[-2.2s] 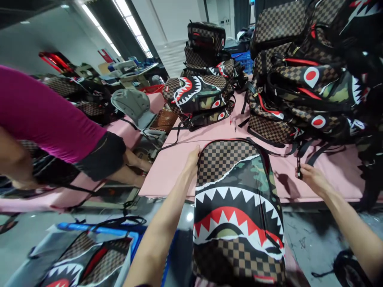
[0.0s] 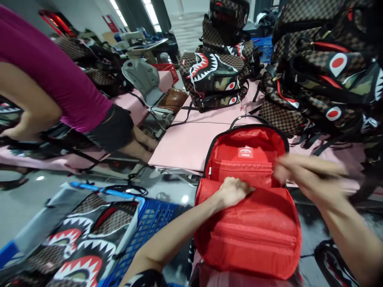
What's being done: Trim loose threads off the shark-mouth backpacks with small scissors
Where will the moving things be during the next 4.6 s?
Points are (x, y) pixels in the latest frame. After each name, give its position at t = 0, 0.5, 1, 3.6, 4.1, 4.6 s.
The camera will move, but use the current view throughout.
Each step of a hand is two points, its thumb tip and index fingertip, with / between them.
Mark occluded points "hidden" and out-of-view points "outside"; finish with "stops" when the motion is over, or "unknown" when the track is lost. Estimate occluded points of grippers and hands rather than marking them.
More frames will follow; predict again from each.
checkered shark-mouth backpack: (248, 199) (244, 195) (245, 193) (219, 145) (221, 145) (238, 159)
small thread scissors: hidden (253, 171) (254, 170) hidden hidden (248, 136)
left hand: (254, 188)/(247, 191) (225, 175)/(224, 173) (227, 175)/(231, 172) (221, 143)/(211, 150) (222, 143)/(218, 149) (183, 133)/(187, 138)

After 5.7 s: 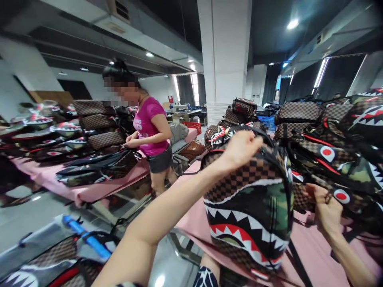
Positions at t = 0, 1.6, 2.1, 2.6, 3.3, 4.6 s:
checkered shark-mouth backpack: (250, 199) (218, 205) (261, 205) (239, 266) outside (240, 274)
left hand: (257, 138)/(252, 148) (187, 199)/(191, 212) (227, 235)/(228, 231) (257, 243)/(252, 238) (255, 270)/(270, 240) outside

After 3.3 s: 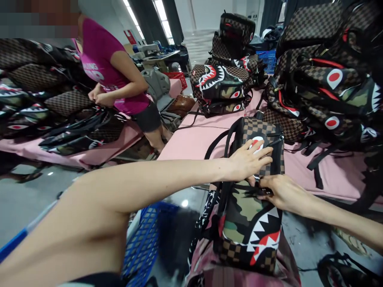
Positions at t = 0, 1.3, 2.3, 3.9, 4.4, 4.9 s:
checkered shark-mouth backpack: (251, 195) (243, 183) (240, 193) (260, 133) (260, 130) (254, 138)
small thread scissors: (263, 191) hidden hidden (321, 87) (319, 95) (327, 61)
left hand: (255, 179)/(269, 159) (227, 210)/(236, 210) (230, 192)/(233, 183) (255, 163)/(244, 147) (242, 95)/(240, 106) (286, 122)/(287, 112)
right hand: (259, 193)/(265, 195) (251, 211)/(249, 215) (250, 194)/(241, 192) (302, 89)/(298, 87) (303, 92)/(297, 88) (311, 64)/(305, 67)

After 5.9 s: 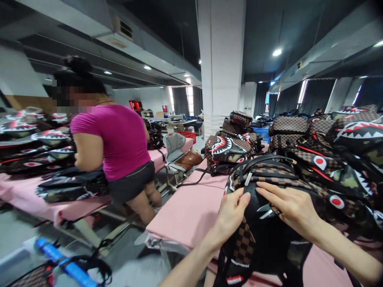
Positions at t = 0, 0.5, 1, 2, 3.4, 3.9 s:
checkered shark-mouth backpack: (266, 223) (268, 224) (275, 222) (271, 217) (288, 221) (285, 224)
small thread scissors: (269, 211) (261, 210) (292, 224) (304, 187) hidden hidden
left hand: (248, 193)/(250, 201) (235, 198)/(233, 179) (237, 194)/(237, 178) (246, 182)/(249, 175) (259, 176)/(260, 181) (261, 184)/(257, 182)
right hand: (284, 202)/(259, 193) (274, 196)/(252, 188) (273, 210)/(257, 206) (289, 188)/(289, 178) (285, 180)/(280, 180) (282, 180)/(277, 177)

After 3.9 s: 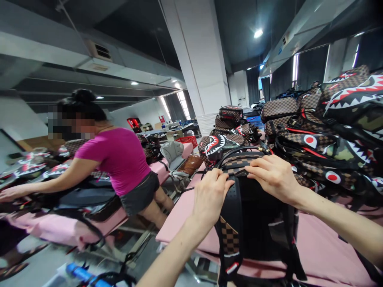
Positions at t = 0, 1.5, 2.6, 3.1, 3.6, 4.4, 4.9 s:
checkered shark-mouth backpack: (254, 215) (249, 213) (253, 220) (252, 221) (246, 212) (251, 212) (254, 225)
small thread scissors: hidden (225, 182) (305, 193) (277, 151) (263, 151) (245, 151) (244, 154)
left hand: (232, 180)/(229, 178) (234, 201)/(236, 212) (264, 204)/(258, 185) (263, 204)/(256, 177) (273, 212)/(263, 174) (247, 202)/(242, 193) (271, 217)/(272, 209)
right hand: (250, 172)/(246, 169) (230, 174)/(225, 175) (295, 190)/(292, 184) (267, 152)/(266, 157) unknown

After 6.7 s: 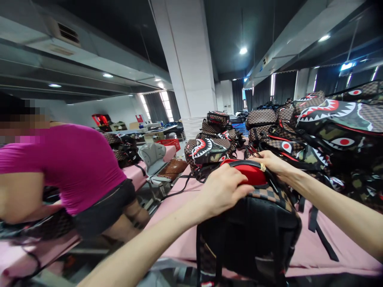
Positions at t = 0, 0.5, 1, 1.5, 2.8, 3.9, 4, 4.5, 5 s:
checkered shark-mouth backpack: (248, 219) (239, 212) (238, 214) (242, 211) (238, 204) (238, 209) (240, 210) (252, 212) (246, 264)
small thread scissors: (256, 155) (290, 167) (273, 182) (278, 186) hidden (260, 163) (280, 176) (267, 202) (259, 217)
left hand: (244, 175)/(241, 177) (252, 168)/(245, 178) (233, 168)/(236, 172) (237, 195)/(243, 194) (235, 197)/(238, 195) (234, 196)/(236, 191) (234, 194)/(236, 193) (227, 181)/(240, 179) (226, 220)/(236, 226)
right hand: (248, 163)/(250, 166) (268, 162)/(270, 173) (256, 188)/(251, 177) (261, 191)/(256, 184) (247, 179)/(237, 179) (255, 174)/(252, 165) (266, 181)/(269, 170) (280, 176)/(281, 173) (249, 217)/(253, 221)

